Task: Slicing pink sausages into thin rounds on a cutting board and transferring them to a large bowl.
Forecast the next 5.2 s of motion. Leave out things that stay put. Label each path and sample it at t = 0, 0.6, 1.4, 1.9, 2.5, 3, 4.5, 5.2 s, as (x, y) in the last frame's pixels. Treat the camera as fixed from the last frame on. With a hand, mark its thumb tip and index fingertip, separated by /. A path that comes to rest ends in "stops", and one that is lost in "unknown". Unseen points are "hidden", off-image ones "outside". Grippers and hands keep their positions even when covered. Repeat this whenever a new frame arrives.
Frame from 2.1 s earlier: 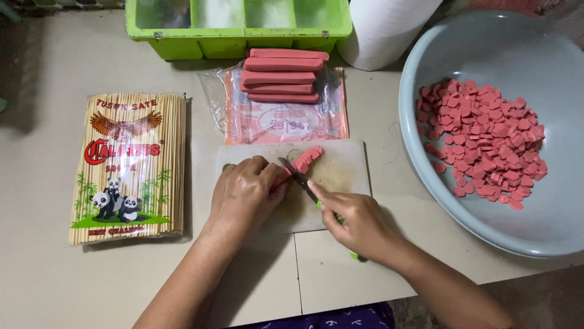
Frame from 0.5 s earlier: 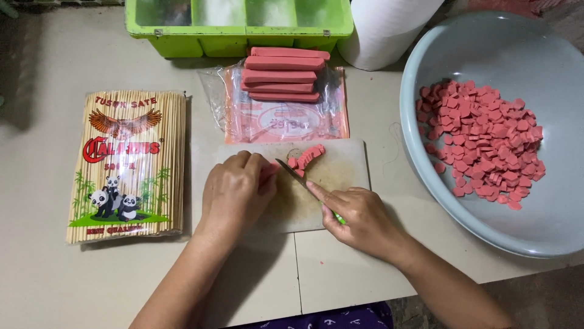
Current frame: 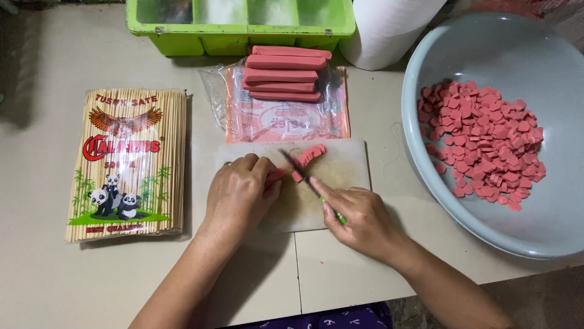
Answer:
green-handled paring knife: (318, 192) (315, 197) (314, 194) (306, 187) (308, 188) (328, 199) (308, 188) (306, 188)
right hand: (328, 204)/(308, 178) (325, 209)/(305, 183) (323, 209)/(304, 183) (323, 211)/(302, 187) (326, 209)/(306, 185) (334, 195)/(319, 176) (324, 210)/(304, 187) (323, 213)/(303, 193)

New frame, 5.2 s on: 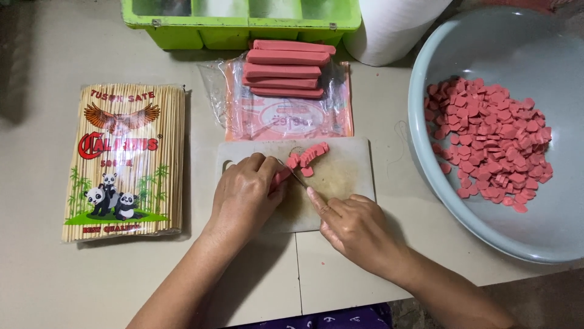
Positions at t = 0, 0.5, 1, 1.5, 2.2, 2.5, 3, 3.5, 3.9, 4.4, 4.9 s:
green-handled paring knife: (308, 189) (323, 204) (328, 199) (311, 197) (304, 191) (319, 205) (332, 203) (326, 200) (313, 200) (306, 192) (302, 189)
right hand: (325, 214)/(305, 194) (334, 213)/(319, 190) (336, 205)/(326, 180) (324, 213)/(305, 190) (320, 219)/(305, 192) (326, 216)/(309, 196) (338, 207)/(327, 184) (332, 210)/(315, 182) (326, 215)/(306, 189) (326, 216)/(303, 194) (320, 214)/(297, 191)

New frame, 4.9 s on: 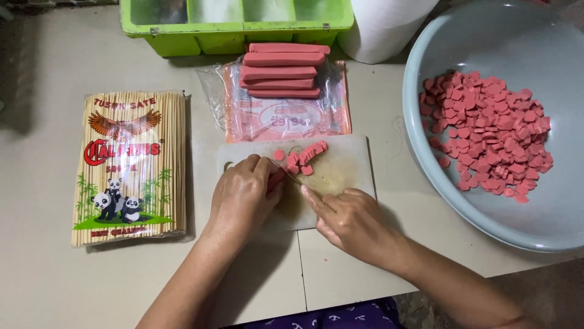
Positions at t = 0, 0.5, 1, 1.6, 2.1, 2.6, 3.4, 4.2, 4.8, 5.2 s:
green-handled paring knife: (302, 186) (295, 180) (301, 176) (295, 180) (293, 180) (293, 177) (322, 188) (288, 181) stops
right hand: (321, 210)/(298, 188) (318, 210)/(295, 184) (321, 203)/(298, 175) (317, 207)/(292, 181) (316, 206)/(289, 180) (318, 204)/(294, 178) (320, 188)/(305, 161) (313, 207)/(287, 182) stops

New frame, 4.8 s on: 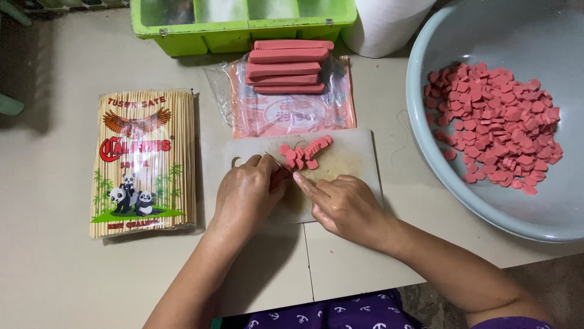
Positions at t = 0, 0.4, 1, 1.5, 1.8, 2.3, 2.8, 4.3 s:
green-handled paring knife: (294, 174) (294, 174) (325, 187) (319, 191) (319, 182) (319, 187) (309, 181) (322, 177)
right hand: (317, 198)/(292, 176) (319, 198)/(294, 175) (325, 182)/(306, 159) (322, 199)/(303, 172) (328, 185)/(309, 164) (328, 175)/(307, 160) (324, 194)/(304, 171) (326, 186)/(315, 160)

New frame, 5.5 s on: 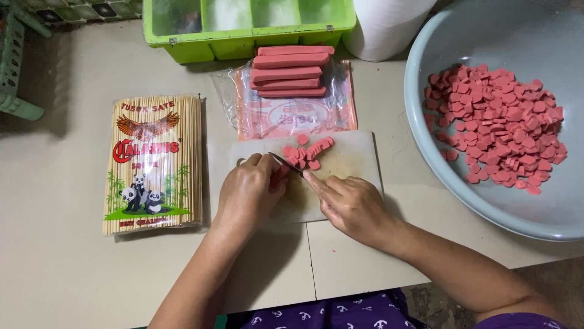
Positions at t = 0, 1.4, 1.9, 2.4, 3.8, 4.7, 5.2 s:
green-handled paring knife: (302, 175) (298, 173) (321, 179) (313, 181) (302, 178) (290, 169) (299, 173)
right hand: (324, 194)/(303, 173) (319, 196)/(298, 175) (323, 186)/(305, 160) (321, 189)/(305, 167) (323, 199)/(300, 179) (308, 193)/(288, 174) (319, 194)/(298, 174)

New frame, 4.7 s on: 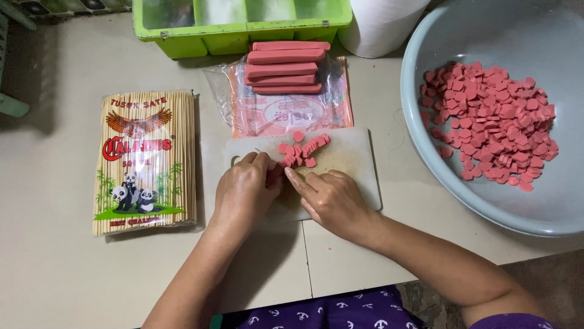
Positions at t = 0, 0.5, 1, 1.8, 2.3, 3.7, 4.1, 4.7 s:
green-handled paring knife: (285, 167) (294, 171) (318, 174) (295, 172) (292, 173) (296, 175) (296, 175) (286, 169)
right hand: (304, 191)/(283, 172) (315, 192)/(293, 172) (315, 182)/(301, 158) (314, 190)/(293, 168) (314, 196)/(291, 173) (320, 196)/(295, 175) (319, 197)/(296, 177) (307, 194)/(286, 174)

